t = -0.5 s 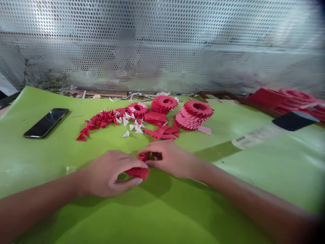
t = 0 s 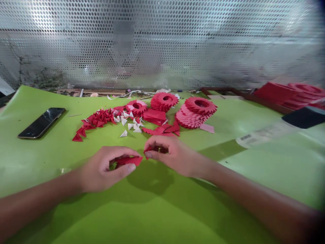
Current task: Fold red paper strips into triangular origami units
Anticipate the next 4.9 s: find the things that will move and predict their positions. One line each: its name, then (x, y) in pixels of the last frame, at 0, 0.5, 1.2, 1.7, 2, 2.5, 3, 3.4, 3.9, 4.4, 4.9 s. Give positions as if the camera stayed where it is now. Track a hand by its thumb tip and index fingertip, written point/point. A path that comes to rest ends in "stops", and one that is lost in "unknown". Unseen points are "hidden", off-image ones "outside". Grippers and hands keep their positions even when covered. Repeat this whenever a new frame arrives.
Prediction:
red strip of nested origami units: (128, 161) (127, 164) (125, 163) (125, 163) (126, 164) (125, 163) (128, 167) (162, 129) hidden hidden hidden
red triangular origami unit: (146, 155) (146, 156) (143, 163) (143, 162) (142, 164) (142, 162) (139, 166) hidden hidden hidden hidden
left hand: (135, 164)/(140, 161) (133, 169)/(137, 167) (133, 167)/(139, 164) (134, 166)/(139, 164) (134, 169)/(139, 166) (131, 166)/(138, 160) (132, 169)/(138, 161) (129, 161)/(136, 149) (130, 173)/(137, 170) stops
right hand: (143, 152)/(143, 153) (147, 159)/(146, 159) (150, 166)/(145, 168) (150, 168)/(144, 171) (150, 174)/(145, 171) (144, 154)/(144, 165) (135, 164)/(141, 177) (162, 121)/(168, 133) (106, 130)/(102, 127) (97, 122)/(94, 124) (141, 147)/(142, 147)

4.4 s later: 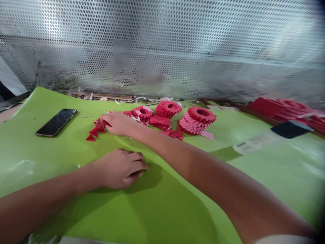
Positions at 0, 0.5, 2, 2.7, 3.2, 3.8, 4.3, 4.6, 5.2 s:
red triangular origami unit: hidden (148, 151) (137, 154) (134, 154) (132, 155) (136, 155) (141, 156) (142, 157) (143, 159)
red triangular origami unit: hidden hidden (144, 160) (157, 148) (153, 154) (153, 149) (152, 152) (156, 157) (156, 162)
left hand: (140, 173)/(146, 170) (139, 172)/(145, 171) (137, 158)/(130, 166) (133, 155)/(128, 158) (132, 158)/(144, 154) (142, 156)/(145, 157) (145, 155)/(141, 159) (140, 157)/(139, 161) (140, 158)/(138, 162)
right hand: (109, 125)/(105, 126) (152, 149)/(153, 149) (149, 163)/(146, 166) (157, 153)/(157, 149) (155, 154)/(149, 155) (154, 150)/(148, 148) (153, 154)/(149, 151) (160, 157)/(157, 158) (160, 164)/(159, 166)

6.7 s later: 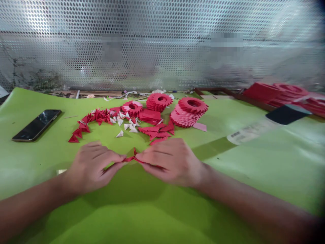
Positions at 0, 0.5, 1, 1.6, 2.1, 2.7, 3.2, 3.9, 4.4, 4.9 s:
red triangular origami unit: (128, 159) (128, 161) (128, 164) (128, 164) (126, 156) (125, 150) (125, 154) (126, 151) (127, 151) (129, 156)
red triangular origami unit: (138, 160) (135, 161) (138, 164) (136, 163) (132, 155) (132, 148) (130, 152) (130, 150) (132, 152) (134, 155)
red triangular origami unit: (136, 152) (136, 152) (136, 152) (136, 152) (136, 152) hidden hidden hidden (138, 149) (139, 145)
left hand: (125, 158)/(123, 163) (126, 159)/(122, 165) (128, 163)/(125, 168) (128, 161)/(125, 168) (130, 157)/(128, 163) (128, 153)/(127, 149) (129, 155)/(126, 154) (130, 154)/(129, 154) (126, 152)/(124, 156) (129, 158)/(124, 159)
right hand: (139, 161)/(138, 160) (142, 158)/(141, 162) (139, 165)/(135, 164) (136, 166)/(132, 161) (133, 156)/(133, 158) (133, 150)/(136, 157) (131, 153)/(132, 159) (132, 150)/(131, 156) (138, 151)/(134, 151) (140, 147)/(130, 143)

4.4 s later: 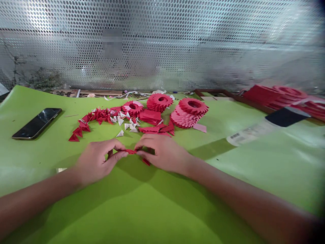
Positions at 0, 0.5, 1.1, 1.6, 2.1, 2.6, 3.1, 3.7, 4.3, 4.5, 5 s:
red triangular origami unit: (127, 151) (129, 156) (128, 157) (127, 155) (127, 155) (128, 158) (128, 157) (128, 158) stops
red triangular origami unit: (132, 152) (134, 155) (132, 154) (131, 154) (131, 155) (131, 157) (131, 156) (131, 158) (130, 162) (131, 160) (130, 157)
red triangular origami unit: (138, 149) (139, 145) (137, 154) (144, 145) (142, 147) (135, 153) (134, 158) (134, 158) (132, 162) (137, 161) (134, 162)
left hand: (126, 152)/(124, 156) (129, 158)/(124, 159) (132, 162)/(133, 167) (127, 158)/(133, 158) (128, 158)/(134, 158) (128, 160)/(133, 162) (128, 160)/(133, 159) (128, 160)/(133, 161) (131, 166)/(134, 167) (131, 164)/(133, 165) (133, 164)/(135, 167)
right hand: (138, 151)/(134, 151) (141, 147)/(131, 142) (137, 162)/(131, 160) (140, 148)/(138, 146) (140, 148)/(140, 150) (137, 152)/(133, 150) (138, 162)/(136, 163) (138, 163)/(137, 162) (136, 165)/(134, 166) (135, 162)/(133, 159) (133, 160)/(132, 161)

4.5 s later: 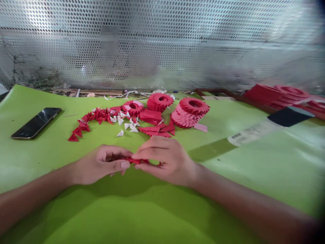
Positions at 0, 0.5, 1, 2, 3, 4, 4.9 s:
red triangular origami unit: (127, 160) (128, 161) (125, 153) hidden hidden hidden hidden
red triangular origami unit: (131, 161) (130, 157) (129, 154) hidden hidden hidden hidden
red triangular origami unit: (138, 161) (134, 163) (133, 153) (131, 151) (130, 152) (131, 149) (130, 153)
red triangular origami unit: hidden hidden (146, 160) (142, 155) (148, 139) (144, 148) (137, 155)
left hand: (131, 164)/(134, 165) (134, 165)/(135, 167) (131, 156)/(136, 154) (127, 155)/(133, 153) (128, 156)/(132, 155) (126, 149)/(132, 153) (130, 155)/(134, 157)
right hand: (136, 162)/(134, 159) (133, 161)/(132, 161) (144, 167)/(147, 165) (138, 154)/(141, 154) (143, 140)/(135, 142) (144, 143)/(145, 152) (142, 156)/(138, 154)

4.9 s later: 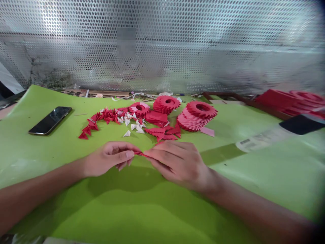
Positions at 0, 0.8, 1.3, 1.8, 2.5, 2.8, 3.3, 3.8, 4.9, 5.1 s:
red triangular origami unit: (144, 155) (144, 155) (144, 158) (142, 160) (140, 149) (137, 149) (135, 144) (134, 148) stops
red triangular origami unit: (168, 176) (168, 176) (168, 176) (168, 176) (168, 176) (165, 171) (153, 164) (146, 167) (147, 156) (145, 160)
left hand: (138, 155)/(140, 157) (136, 156)/(140, 157) (137, 155)/(139, 156) (138, 160)/(141, 161) (138, 163)/(137, 146) (135, 152)/(136, 148) (128, 143)/(135, 146) (130, 143)/(128, 159) (130, 142)/(130, 157) (131, 142)/(133, 155)
right hand: (149, 156)/(145, 154) (149, 155)/(146, 153) (147, 157)/(149, 161) (145, 160)/(143, 161) (157, 158)/(157, 153) (170, 175)/(170, 172) (156, 165)/(157, 165) (147, 165)/(142, 169) (143, 160)/(139, 154) (145, 163)/(143, 159)

